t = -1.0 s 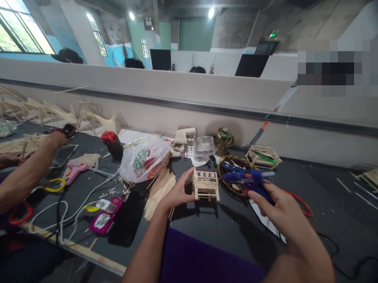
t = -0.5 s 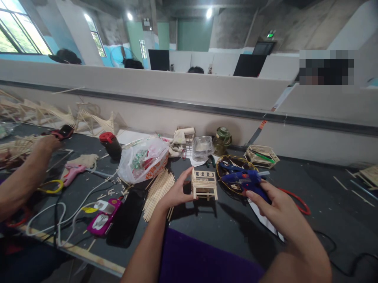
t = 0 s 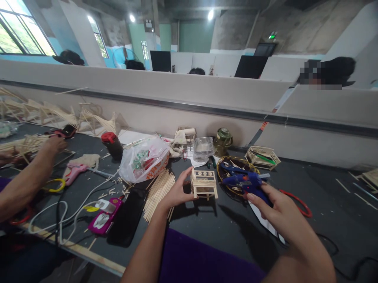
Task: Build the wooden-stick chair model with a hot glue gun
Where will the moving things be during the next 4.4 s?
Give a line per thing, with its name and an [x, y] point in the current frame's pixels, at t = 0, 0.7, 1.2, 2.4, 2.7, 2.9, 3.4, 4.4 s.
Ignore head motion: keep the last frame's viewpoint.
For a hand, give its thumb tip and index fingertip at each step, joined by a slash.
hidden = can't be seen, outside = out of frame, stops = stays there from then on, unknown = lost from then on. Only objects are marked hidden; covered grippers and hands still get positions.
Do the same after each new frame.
wooden-stick chair model: [204, 185] [202, 180] [202, 180] [205, 179] [205, 179] [204, 179] [202, 178] [199, 178]
blue hot glue gun: [247, 182] [240, 179] [241, 178] [242, 177] [243, 177] [243, 177] [242, 176] [241, 175]
left hand: [198, 198]/[193, 168] [199, 193]/[191, 165] [204, 194]/[194, 166] [204, 196]/[198, 168] [204, 196]/[198, 169] [205, 197]/[197, 168] [204, 195]/[195, 168] [199, 189]/[190, 167]
right hand: [248, 193]/[248, 189] [239, 191]/[238, 184] [242, 190]/[240, 185] [241, 189]/[242, 183] [243, 189]/[245, 181] [243, 189]/[245, 181] [243, 188]/[247, 180] [240, 187]/[244, 177]

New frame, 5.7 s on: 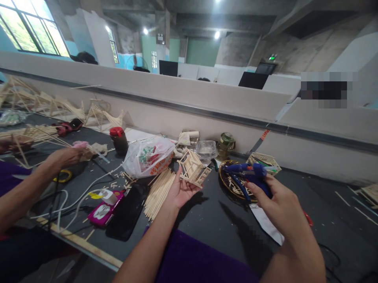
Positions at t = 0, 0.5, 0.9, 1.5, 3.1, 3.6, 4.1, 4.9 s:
wooden-stick chair model: [194, 169] [193, 169] [193, 170] [196, 168] hidden hidden [205, 187] [206, 186]
blue hot glue gun: [249, 171] [248, 171] [247, 171] [272, 167] [237, 161] [235, 161] [231, 162] [227, 162]
right hand: [250, 183]/[251, 175] [249, 183]/[250, 176] [247, 183]/[249, 175] [266, 178]/[268, 174] [231, 168]/[234, 168] [224, 174]/[230, 167] [222, 176]/[229, 171] [221, 175]/[225, 164]

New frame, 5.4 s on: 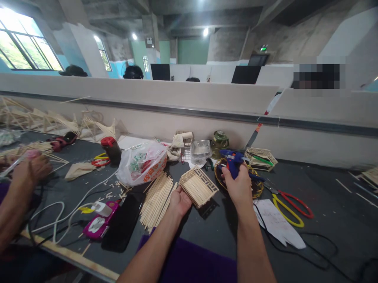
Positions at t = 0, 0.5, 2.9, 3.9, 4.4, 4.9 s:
wooden-stick chair model: [198, 186] [200, 180] [185, 186] [186, 191] [188, 190] [193, 185]
blue hot glue gun: [233, 159] [245, 159] [254, 159] [237, 165] [224, 181] [230, 184]
left hand: [183, 184]/[188, 180] [186, 180]/[192, 180] [180, 180]/[189, 179] [187, 183]/[185, 182] [185, 180]/[185, 179] [188, 174]/[189, 174]
right hand: [224, 168]/[232, 163] [236, 165]/[242, 163] [243, 165]/[250, 163] [232, 173]/[235, 169] [220, 190]/[221, 185] [226, 190]/[227, 187]

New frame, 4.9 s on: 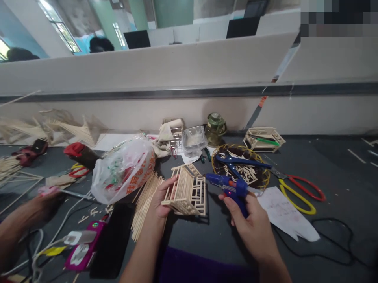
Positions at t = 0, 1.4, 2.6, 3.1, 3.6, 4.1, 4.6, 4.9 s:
blue hot glue gun: [232, 187] [222, 190] stops
right hand: [227, 199]/[228, 189] [219, 199]/[221, 196] [218, 199]/[222, 195] [218, 200]/[222, 197] [217, 200]/[222, 199] [217, 200]/[221, 197] [217, 202]/[222, 199] [217, 203]/[222, 201]

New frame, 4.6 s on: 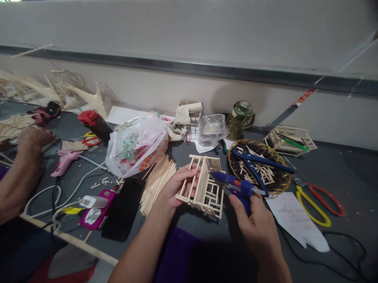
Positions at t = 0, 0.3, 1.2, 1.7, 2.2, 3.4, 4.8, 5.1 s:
blue hot glue gun: [237, 186] [238, 186] [238, 190] [238, 191] [238, 192] [238, 196] [237, 203] [238, 202]
right hand: [234, 196]/[238, 194] [234, 198]/[237, 196] [235, 200]/[239, 196] [234, 203]/[238, 196] [235, 204]/[238, 194] [237, 209]/[238, 199] [238, 222]/[243, 209] [238, 220]/[237, 210]

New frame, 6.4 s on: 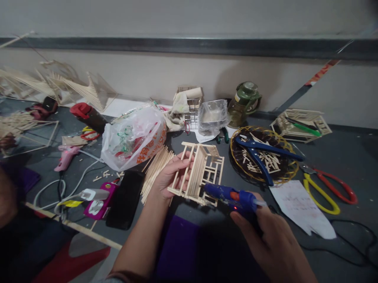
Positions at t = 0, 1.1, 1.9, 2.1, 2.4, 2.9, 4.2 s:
wooden-stick chair model: [197, 175] [198, 175] [198, 176] [198, 176] [198, 176] [198, 181] [195, 182]
blue hot glue gun: [237, 198] [236, 204] [235, 207] [235, 207] [235, 207] [236, 207] [245, 208]
left hand: [190, 162]/[191, 160] [189, 163]/[190, 160] [187, 165]/[189, 161] [187, 166]/[189, 161] [187, 166]/[190, 162] [185, 171]/[188, 166] [174, 182]/[180, 175]
right hand: [237, 218]/[242, 202] [237, 225]/[237, 200] [237, 227]/[238, 202] [237, 228]/[237, 203] [240, 229]/[239, 203] [240, 230]/[239, 204] [247, 220]/[239, 207]

